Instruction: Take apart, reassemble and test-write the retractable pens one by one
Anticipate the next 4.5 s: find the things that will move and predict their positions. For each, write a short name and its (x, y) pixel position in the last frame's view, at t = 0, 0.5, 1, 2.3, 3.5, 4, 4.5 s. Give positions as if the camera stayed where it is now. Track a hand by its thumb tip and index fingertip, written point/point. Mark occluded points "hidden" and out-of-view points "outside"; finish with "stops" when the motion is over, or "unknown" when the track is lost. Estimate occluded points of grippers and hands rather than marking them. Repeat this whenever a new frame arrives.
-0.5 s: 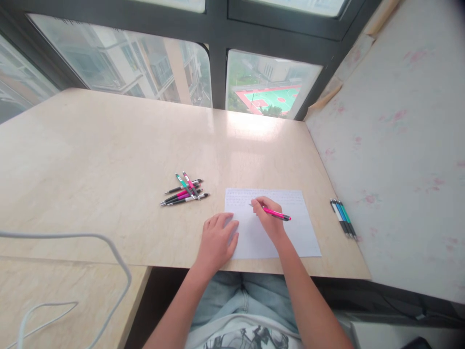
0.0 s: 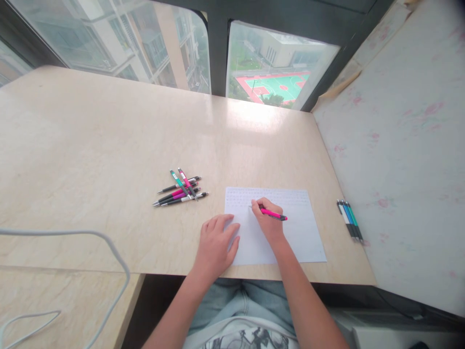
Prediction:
pink retractable pen with black grip: (270, 212) (269, 212) (269, 213) (283, 223) (280, 224) (279, 231) (344, 221)
right hand: (255, 202)/(257, 214) (255, 202)/(257, 214) (256, 203)/(259, 215) (268, 214)/(278, 194) (283, 228)/(285, 222) (276, 233)/(276, 233) (344, 226)/(340, 223)

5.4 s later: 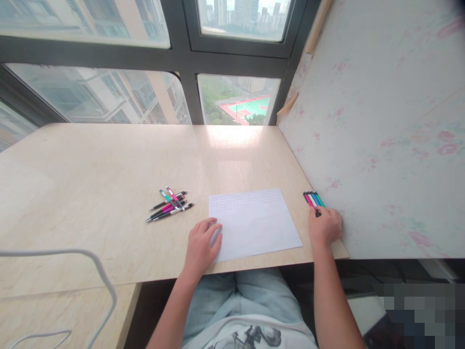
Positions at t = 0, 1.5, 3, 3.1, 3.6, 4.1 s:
green retractable pen with black grip: (169, 199) (168, 200) (219, 230) stops
left hand: (219, 235)/(222, 228) (170, 198)/(164, 197) (224, 232)/(225, 227) (225, 234)/(227, 229) stops
right hand: (317, 210)/(316, 209) (246, 230)/(250, 243) (243, 226)/(244, 244) (244, 226)/(245, 245) (242, 234)/(240, 242) (243, 234)/(241, 231)

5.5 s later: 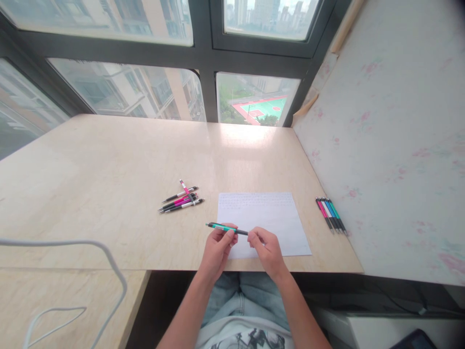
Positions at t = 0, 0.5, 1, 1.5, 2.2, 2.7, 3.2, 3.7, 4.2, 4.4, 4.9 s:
green retractable pen with black grip: (228, 229) (230, 229) (229, 230) (228, 229) (229, 232) (228, 229) (228, 228) (225, 229) (225, 230) (225, 228) (216, 223)
left hand: (233, 231)/(236, 229) (237, 232)/(240, 228) (237, 232)/(240, 229) (237, 230)/(239, 229) (241, 235)/(242, 231) (237, 231)/(239, 229) (234, 228)/(237, 227) (233, 229)/(235, 226) (233, 229)/(235, 227) (233, 229)/(234, 227) (223, 224)/(224, 221)
right hand: (252, 233)/(251, 246) (255, 227)/(255, 244) (254, 229)/(251, 243) (252, 232)/(250, 244) (255, 226)/(256, 246) (252, 230)/(257, 247) (248, 234)/(246, 235) (249, 231)/(246, 233) (249, 231)/(247, 234) (248, 232)/(246, 234) (255, 222)/(251, 220)

